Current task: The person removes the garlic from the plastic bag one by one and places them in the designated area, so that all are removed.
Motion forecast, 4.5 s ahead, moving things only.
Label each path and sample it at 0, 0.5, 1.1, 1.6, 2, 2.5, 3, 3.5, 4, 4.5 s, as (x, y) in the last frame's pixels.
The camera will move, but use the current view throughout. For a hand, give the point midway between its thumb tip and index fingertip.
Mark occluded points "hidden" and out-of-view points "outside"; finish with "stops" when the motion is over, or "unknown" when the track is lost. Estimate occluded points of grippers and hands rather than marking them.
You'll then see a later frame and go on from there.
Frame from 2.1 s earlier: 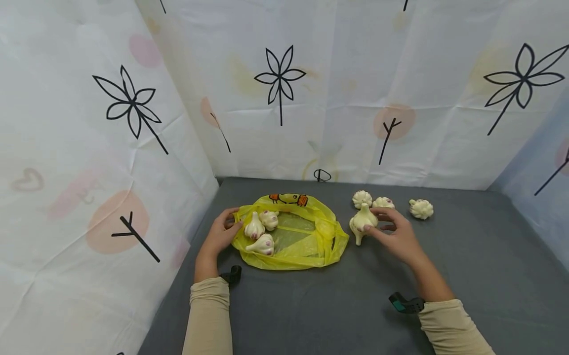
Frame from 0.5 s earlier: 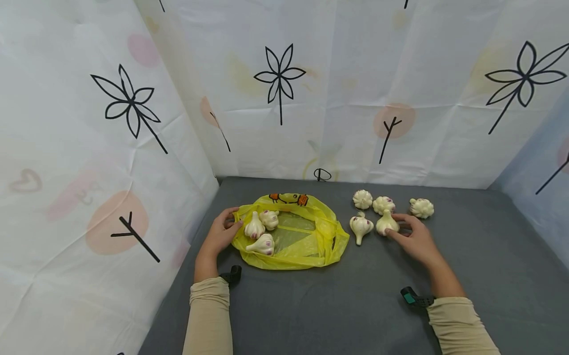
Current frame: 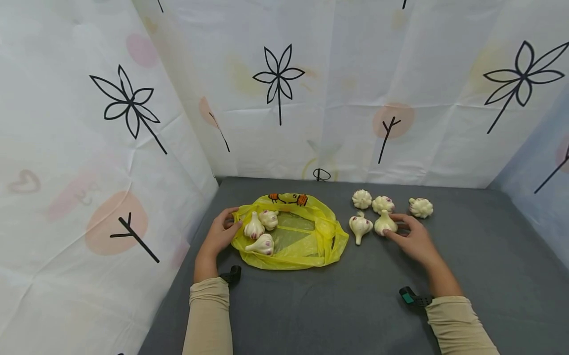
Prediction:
right hand: (387, 223) (388, 222) (387, 217) (370, 214) (345, 218) (321, 220) (300, 226) (281, 234) (267, 240) (262, 244)

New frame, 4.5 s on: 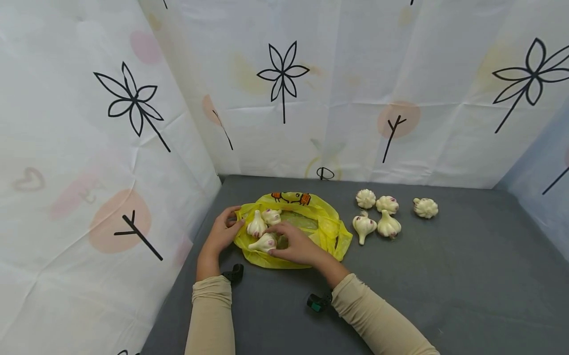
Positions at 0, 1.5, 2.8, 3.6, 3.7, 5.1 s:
white garlic bulb: (264, 243) (285, 235) (315, 221) (336, 217) (340, 216) (388, 212)
right hand: (265, 243) (286, 236) (318, 223) (338, 218) (343, 218) (392, 215)

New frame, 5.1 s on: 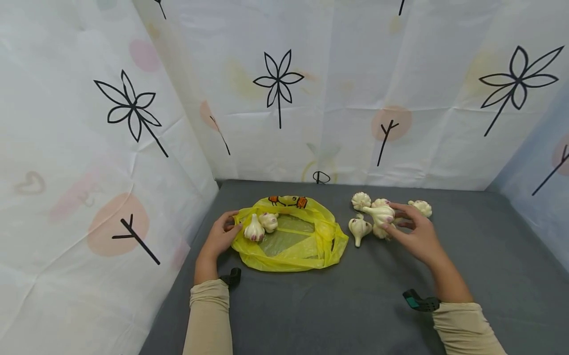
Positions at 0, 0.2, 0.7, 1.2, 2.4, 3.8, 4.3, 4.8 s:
white garlic bulb: (382, 214) (389, 214) (405, 214) (422, 214) (449, 216) stops
right hand: (386, 216) (393, 216) (410, 215) (429, 213) (457, 215) (461, 220) (458, 220) (454, 218)

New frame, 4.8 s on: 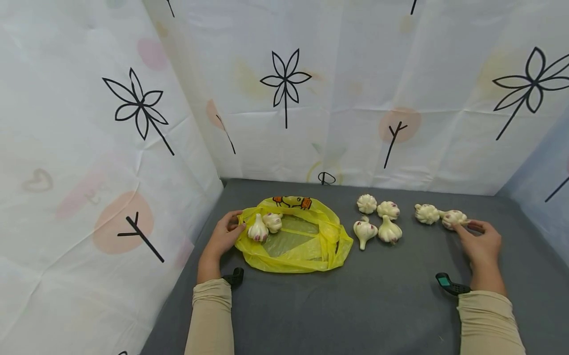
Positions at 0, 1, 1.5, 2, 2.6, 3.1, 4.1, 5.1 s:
right hand: (463, 223) (465, 208) (443, 193) (420, 187) (393, 188) (375, 192) (348, 198) (322, 207)

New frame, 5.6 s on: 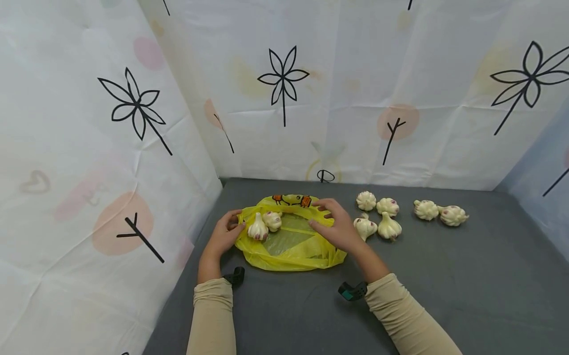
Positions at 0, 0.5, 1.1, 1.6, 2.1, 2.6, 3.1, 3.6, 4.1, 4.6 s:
white garlic bulb: (258, 229) (258, 229) (258, 229) (258, 229) (258, 229) (258, 228) (258, 228) (261, 227) (275, 227) (294, 223)
white garlic bulb: (273, 221) (273, 221) (273, 221) (273, 221) hidden hidden hidden hidden hidden (293, 212)
right hand: (309, 214) (295, 220) (274, 227) (261, 227) (257, 226) (254, 226) (254, 225) (259, 225) (274, 225) (295, 221)

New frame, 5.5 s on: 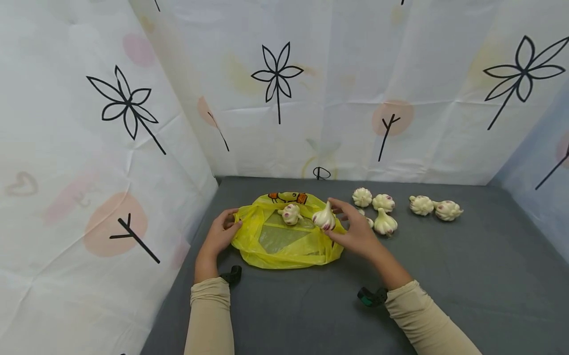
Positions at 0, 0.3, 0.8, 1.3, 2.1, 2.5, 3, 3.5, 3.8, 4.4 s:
white garlic bulb: (324, 219) (335, 217) (352, 220) (371, 218) (403, 214) (412, 219) (411, 225) (411, 225) (411, 226) (409, 230)
right hand: (326, 217) (338, 217) (356, 220) (378, 217) (408, 214) (417, 219) (414, 223) stops

